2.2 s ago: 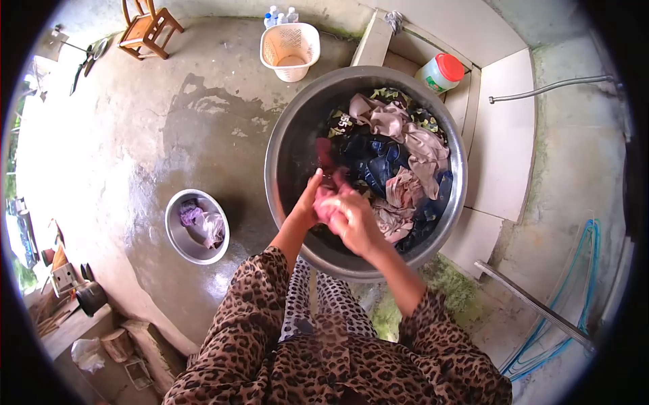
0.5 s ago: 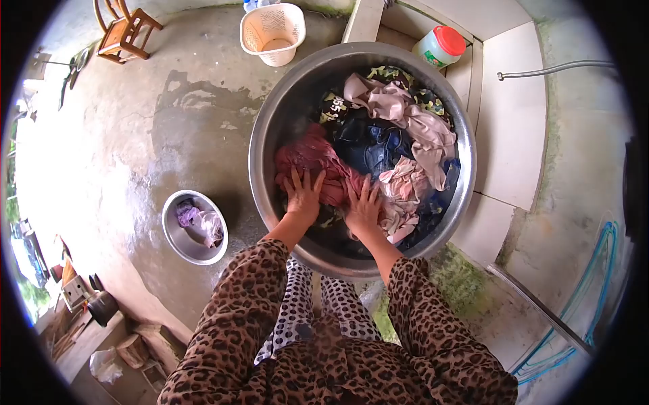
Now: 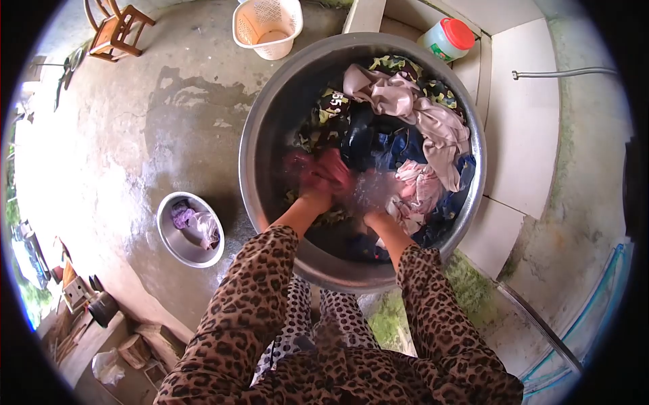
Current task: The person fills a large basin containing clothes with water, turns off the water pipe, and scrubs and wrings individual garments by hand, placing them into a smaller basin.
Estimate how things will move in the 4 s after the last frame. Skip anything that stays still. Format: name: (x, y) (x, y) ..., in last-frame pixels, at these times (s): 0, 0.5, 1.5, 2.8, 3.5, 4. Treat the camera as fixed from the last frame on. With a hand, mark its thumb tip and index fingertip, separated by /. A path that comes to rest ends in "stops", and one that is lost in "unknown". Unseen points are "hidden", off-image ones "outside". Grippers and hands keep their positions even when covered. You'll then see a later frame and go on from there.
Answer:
dark pink garment: (329, 172) (362, 201) (395, 256) (384, 221) (361, 222) (414, 250)
left hand: (334, 190)/(338, 176) (312, 200)/(312, 192) (362, 217)/(352, 210) (358, 225)/(355, 206) (378, 211)/(370, 209) (348, 204)/(323, 205)
right hand: (359, 193)/(359, 175) (414, 195)/(410, 191) (464, 296)/(485, 268) (415, 229)/(428, 209) (369, 208)/(372, 187) (501, 224)/(500, 220)

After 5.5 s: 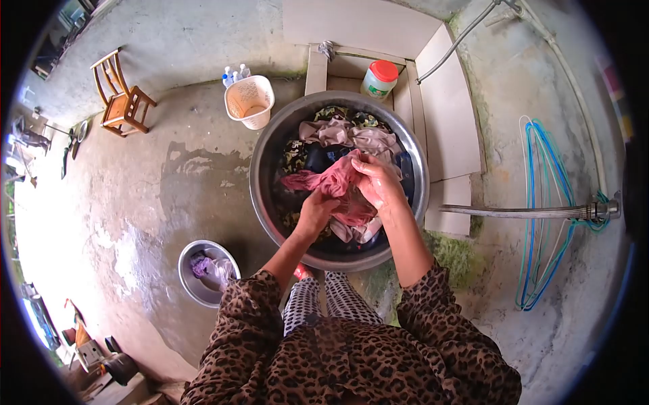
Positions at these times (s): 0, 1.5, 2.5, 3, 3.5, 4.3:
dark pink garment: (335, 182) (326, 202) (332, 191) (318, 188) (313, 200) (335, 189)
left hand: (338, 198)/(340, 189) (255, 163)/(264, 177) (317, 195)/(312, 190) (323, 208)/(328, 201) (303, 184)/(319, 189) (317, 205)/(317, 197)
right hand: (354, 162)/(351, 157) (375, 213)/(382, 206) (363, 189)/(360, 186) (344, 196)/(343, 179) (331, 219)/(329, 212) (385, 167)/(383, 168)

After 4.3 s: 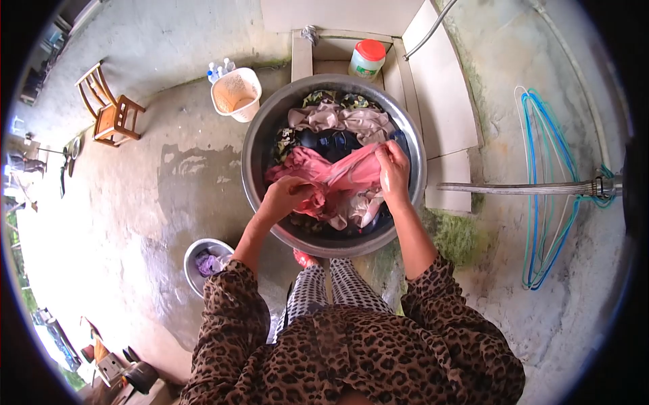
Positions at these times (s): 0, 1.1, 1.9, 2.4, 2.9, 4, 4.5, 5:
dark pink garment: (327, 176) (314, 176) (339, 175) (353, 176) (355, 166) (332, 182) (315, 189) (318, 193)
left hand: (309, 194)/(309, 185) (313, 182)/(320, 167) (336, 200)/(328, 192) (310, 192)/(304, 184) (267, 143)/(275, 142) (303, 156)/(304, 158) (311, 190)/(305, 180) (309, 191)/(302, 186)
right hand: (376, 148)/(374, 150) (341, 174)/(340, 167) (381, 149)/(380, 157) (407, 148)/(404, 152) (450, 137)/(448, 150) (363, 170)/(367, 175) (331, 201)/(328, 195) (330, 194)/(330, 191)

